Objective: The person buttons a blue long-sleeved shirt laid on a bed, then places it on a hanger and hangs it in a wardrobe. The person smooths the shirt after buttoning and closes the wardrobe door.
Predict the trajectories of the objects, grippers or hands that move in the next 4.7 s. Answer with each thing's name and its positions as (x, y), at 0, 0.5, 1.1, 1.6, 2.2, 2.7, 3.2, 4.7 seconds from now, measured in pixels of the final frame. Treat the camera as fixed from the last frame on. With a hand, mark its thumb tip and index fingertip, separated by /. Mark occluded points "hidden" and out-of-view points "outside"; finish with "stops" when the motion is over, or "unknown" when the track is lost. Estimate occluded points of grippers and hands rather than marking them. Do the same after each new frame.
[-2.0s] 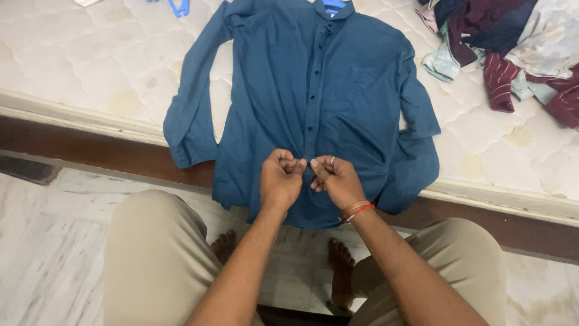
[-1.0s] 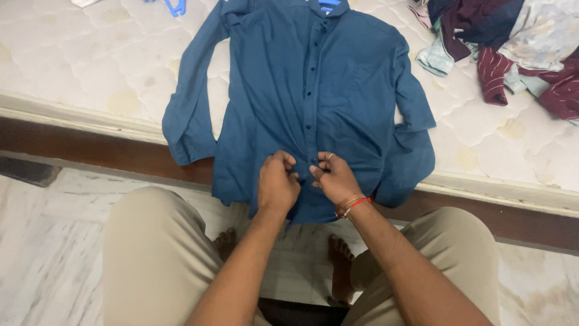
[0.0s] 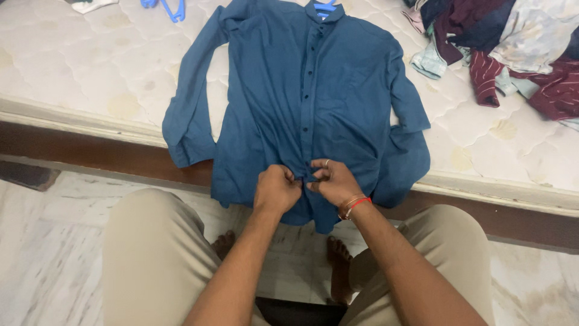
blue long-sleeved shirt: (306, 110) (312, 111) (314, 114) (314, 113) (316, 111) stops
left hand: (296, 185)/(293, 188) (300, 184)/(296, 188) (303, 195)/(297, 188) (311, 209)/(304, 198) (306, 213)/(304, 206) (310, 211)/(306, 206) (311, 210)/(308, 206) (313, 206)/(306, 201)
right hand: (310, 187)/(314, 164) (313, 193)/(320, 183) (315, 202)/(321, 182) (315, 206)/(325, 204) (321, 206)/(323, 196) (322, 205)/(324, 196) (321, 204)/(321, 195) (324, 204)/(314, 196)

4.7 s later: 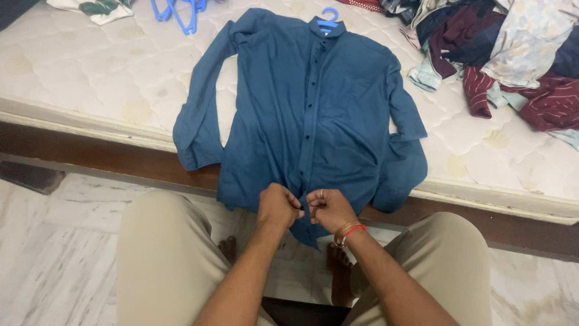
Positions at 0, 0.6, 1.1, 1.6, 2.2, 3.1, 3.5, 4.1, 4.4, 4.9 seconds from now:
blue long-sleeved shirt: (308, 120) (307, 122) (308, 122) (304, 124) (303, 121) (304, 122) (296, 117) (305, 104) (317, 110) (323, 115)
left hand: (302, 212)/(296, 207) (299, 208)/(299, 206) (302, 203)/(298, 204) (293, 206)/(284, 192) (292, 202)/(283, 196) (238, 139)/(241, 136) (214, 147)/(208, 141) (307, 99)/(303, 81) (313, 87)/(309, 73) (312, 62)/(308, 51)
right hand: (313, 211)/(304, 203) (311, 214)/(305, 206) (305, 210)/(303, 207) (301, 207)/(298, 207) (297, 204)/(295, 205) (351, 157)/(358, 146) (358, 163)/(372, 148) (317, 99)/(324, 84) (322, 90)/(328, 76) (332, 66)/(335, 56)

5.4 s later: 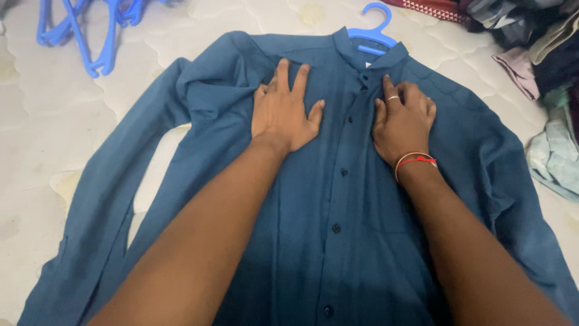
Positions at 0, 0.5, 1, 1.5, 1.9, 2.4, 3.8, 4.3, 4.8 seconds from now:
blue long-sleeved shirt: (337, 217) (323, 226) (324, 214) (331, 190) (338, 180) (338, 170) hidden hidden hidden
blue plastic hanger: (373, 34) (373, 34) (373, 34) (373, 34) (373, 34) (373, 34) outside hidden hidden
left hand: (319, 103)/(304, 63) (307, 131)/(288, 97) (307, 123)/(287, 88) (311, 114)/(292, 82) (315, 103)/(296, 67) (299, 59)/(293, 34) unknown
right hand: (378, 104)/(385, 79) (370, 122)/(391, 96) (371, 112)/(394, 89) (374, 103)/(395, 81) (382, 96)/(403, 76) (388, 89)/(411, 65) unknown

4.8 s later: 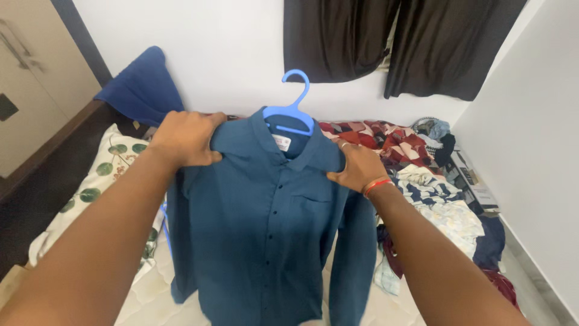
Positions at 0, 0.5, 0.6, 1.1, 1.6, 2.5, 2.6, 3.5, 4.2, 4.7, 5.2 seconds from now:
blue long-sleeved shirt: (270, 228) (243, 195) (236, 191) (187, 183) (141, 187) outside outside outside outside outside outside
blue plastic hanger: (290, 110) (255, 68) (247, 62) (202, 34) (136, 13) outside outside outside outside outside outside
left hand: (218, 158)/(218, 123) (163, 134)/(157, 93) (148, 133)/(142, 90) (70, 111)/(66, 61) outside outside outside outside unknown
right hand: (328, 172)/(340, 141) (304, 139)/(315, 110) (295, 136)/(306, 104) (251, 113)/(259, 82) (202, 103)/(205, 45) outside outside outside outside outside outside

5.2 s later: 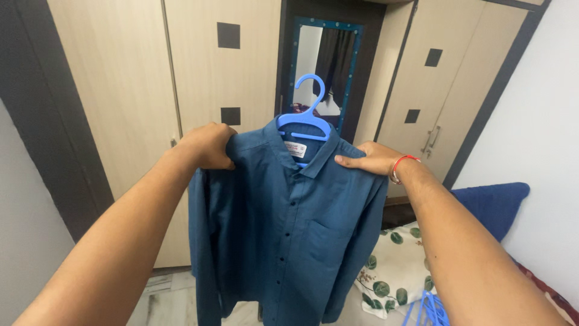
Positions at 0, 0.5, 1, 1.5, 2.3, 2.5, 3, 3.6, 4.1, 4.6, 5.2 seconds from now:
blue long-sleeved shirt: (285, 231) (263, 224) (245, 212) (230, 196) (205, 174) (201, 171) (189, 163) (162, 149) (156, 143) (163, 143) (177, 136)
blue plastic hanger: (307, 116) (280, 112) (254, 106) (231, 104) (200, 90) (195, 88) (183, 85) (161, 81) (168, 83) (179, 84) (194, 81)
left hand: (228, 167)/(234, 144) (205, 164)/(210, 143) (186, 159)/(188, 137) (180, 157)/(177, 139) (151, 138)/(153, 123) (157, 140)/(148, 124) (143, 129)/(141, 111) (121, 116)/(123, 101) (128, 111)/(131, 98) (141, 108)/(145, 98) (159, 102)/(161, 93)
right hand: (336, 160)/(347, 169) (312, 143)/(319, 150) (285, 133)/(294, 141) (262, 129)/(269, 139) (230, 114)/(244, 124) (226, 112)/(239, 121) (211, 102)/(225, 116) (185, 99)/(201, 109) (185, 106)/(203, 111) (192, 109)/(209, 114) (202, 103)/(219, 111)

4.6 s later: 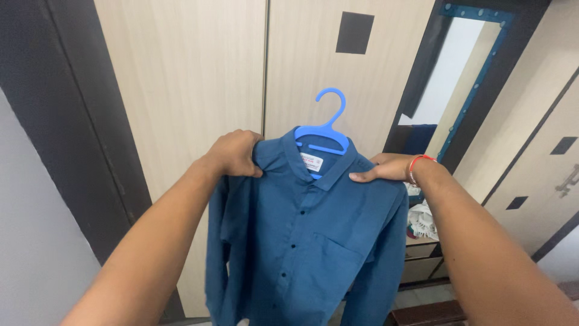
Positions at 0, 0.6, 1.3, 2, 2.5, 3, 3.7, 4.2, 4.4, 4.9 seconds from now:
blue long-sleeved shirt: (295, 243) (313, 222) (340, 223) (341, 224) (350, 235) (351, 232) (344, 230) (337, 224) (337, 224) (346, 224)
blue plastic hanger: (325, 129) (344, 120) (370, 125) (383, 136) (383, 148) (385, 143) (364, 142) (354, 133) (349, 131) (349, 131)
light wood wardrobe door: (190, 127) (190, 127) (190, 127) (218, 125) (230, 127) (228, 123) (210, 121) (199, 123) (195, 126) (189, 135)
left hand: (257, 176)/(260, 155) (280, 158)/(282, 141) (299, 133)/(287, 136) (282, 169)/(273, 173) (286, 181)/(271, 186) (282, 182)/(266, 191) (274, 186)/(261, 196) (265, 190)/(256, 201) (258, 194)/(249, 200) (244, 211)/(232, 210)
right hand: (351, 179)/(359, 178) (363, 165)/(373, 171) (390, 172)/(407, 173) (394, 183)/(412, 191) (398, 193)/(418, 203) (403, 190)/(433, 193) (387, 184)/(404, 187) (379, 175)/(395, 181) (377, 173)/(394, 178) (381, 171)/(398, 173)

